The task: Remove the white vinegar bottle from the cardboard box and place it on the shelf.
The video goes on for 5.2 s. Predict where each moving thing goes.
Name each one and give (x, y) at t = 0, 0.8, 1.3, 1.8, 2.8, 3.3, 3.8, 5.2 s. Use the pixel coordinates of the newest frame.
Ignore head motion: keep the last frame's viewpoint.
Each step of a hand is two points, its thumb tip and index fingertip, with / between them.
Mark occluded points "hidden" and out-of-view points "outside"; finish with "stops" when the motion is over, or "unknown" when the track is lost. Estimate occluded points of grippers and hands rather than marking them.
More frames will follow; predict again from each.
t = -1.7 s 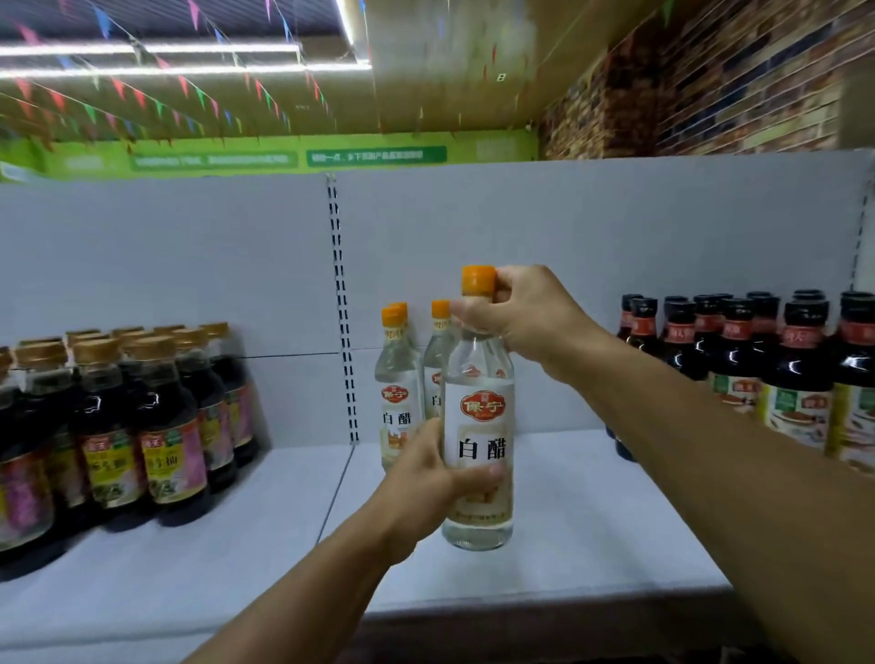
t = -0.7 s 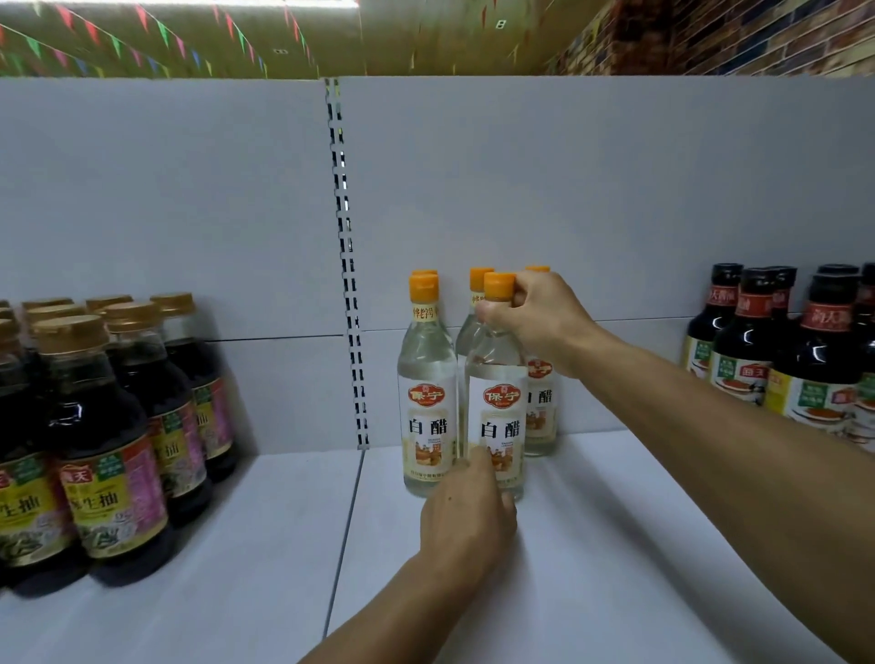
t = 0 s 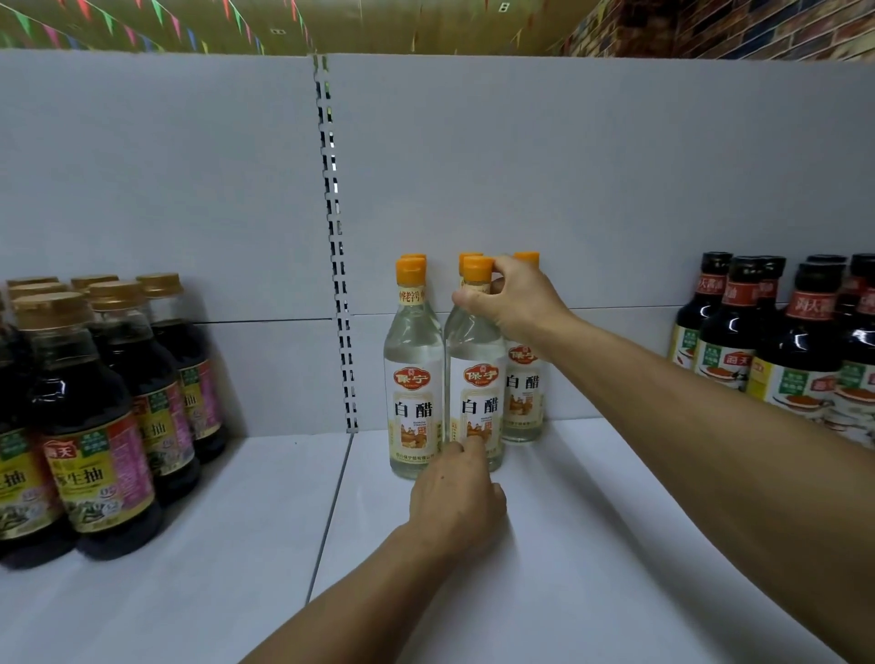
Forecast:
left hand: (491, 475)/(482, 441) (546, 496)/(524, 465) outside/(677, 579) outside outside outside outside outside
right hand: (450, 290)/(469, 281) (527, 361)/(542, 324) (681, 577)/(664, 541) outside outside outside outside outside

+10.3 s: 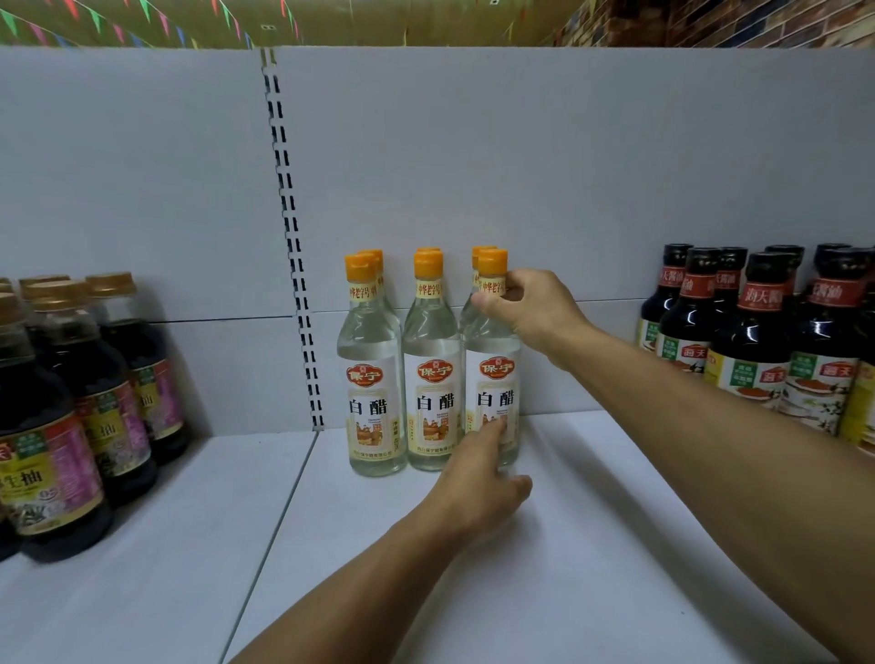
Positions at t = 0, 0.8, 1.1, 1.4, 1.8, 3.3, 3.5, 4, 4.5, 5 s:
left hand: (529, 472)/(507, 413) (577, 515)/(543, 445) (674, 623)/(612, 516) outside/(681, 652) outside outside outside outside outside outside
right hand: (472, 291)/(480, 291) (560, 379)/(566, 352) (637, 488)/(611, 443) outside/(656, 605) outside outside outside outside outside outside

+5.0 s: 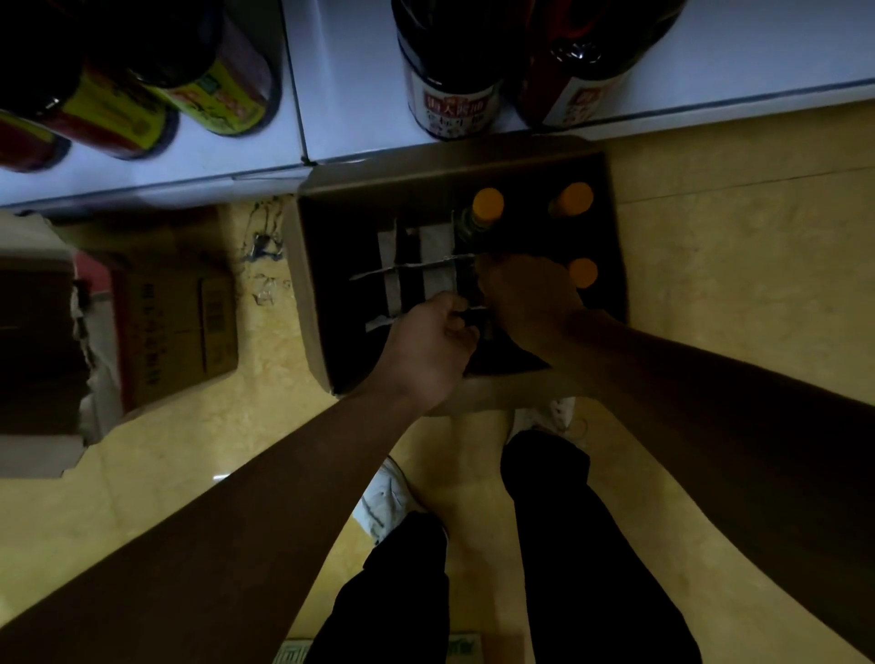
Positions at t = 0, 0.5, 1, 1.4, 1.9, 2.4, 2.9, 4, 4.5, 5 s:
left hand: (470, 324)/(467, 302) (497, 327)/(468, 229) (641, 323)/(591, 56) unknown
right hand: (492, 276)/(484, 261) (506, 274)/(504, 245) unknown

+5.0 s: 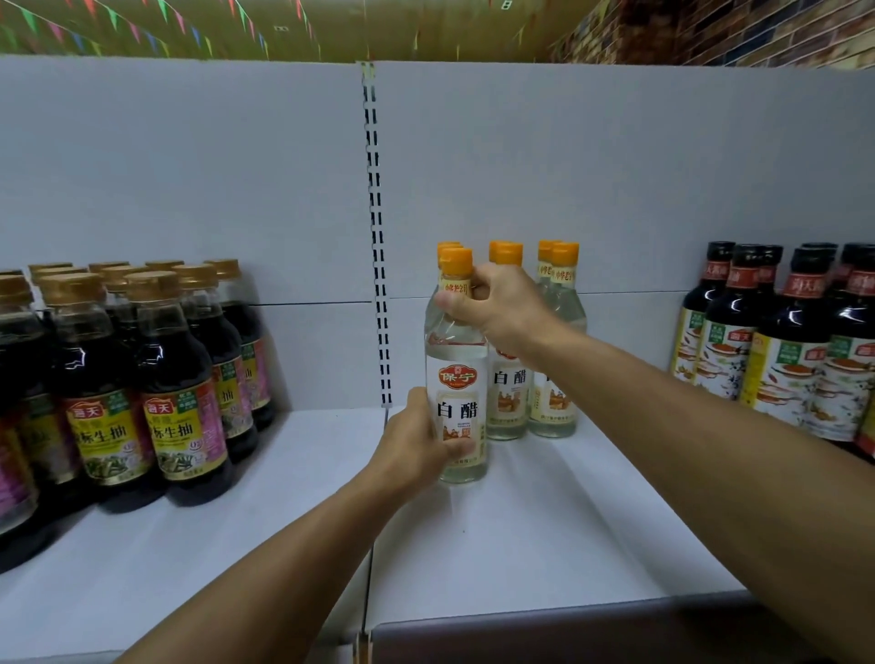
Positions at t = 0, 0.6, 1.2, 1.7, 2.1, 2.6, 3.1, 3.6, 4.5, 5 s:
left hand: (473, 441)/(449, 406) (467, 439)/(449, 400) (472, 437)/(444, 403) (508, 446)/(493, 406) (617, 531)/(561, 456) outside outside outside outside outside
right hand: (433, 291)/(444, 295) (433, 293)/(444, 292) (471, 329)/(485, 308) (504, 380)/(501, 382) (618, 458)/(597, 448) (748, 657)/(700, 617) outside outside outside outside

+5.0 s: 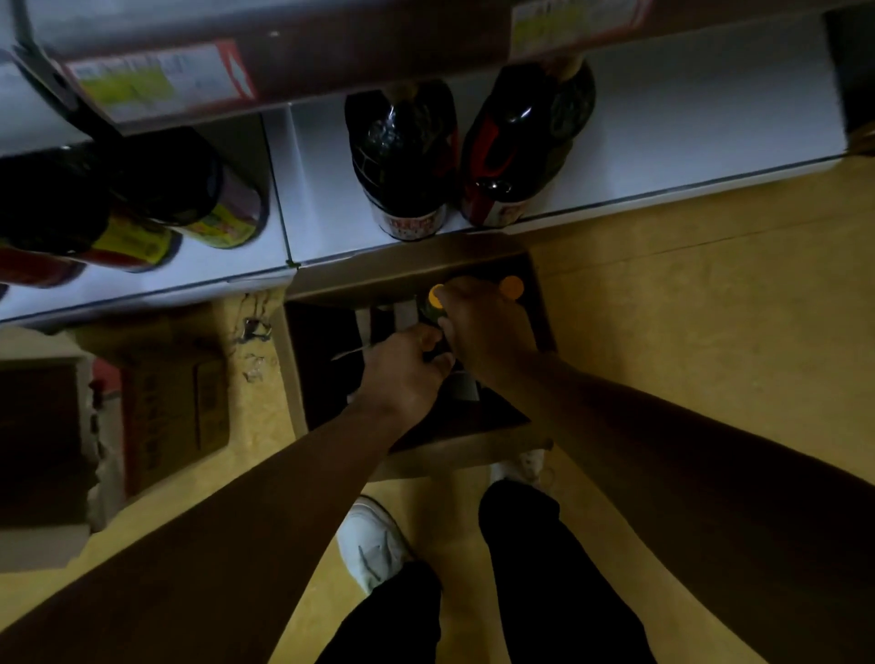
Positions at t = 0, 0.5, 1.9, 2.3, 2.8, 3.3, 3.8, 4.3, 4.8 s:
left hand: (449, 353)/(442, 334) (436, 340)/(435, 331) (576, 435)/(640, 80) unknown

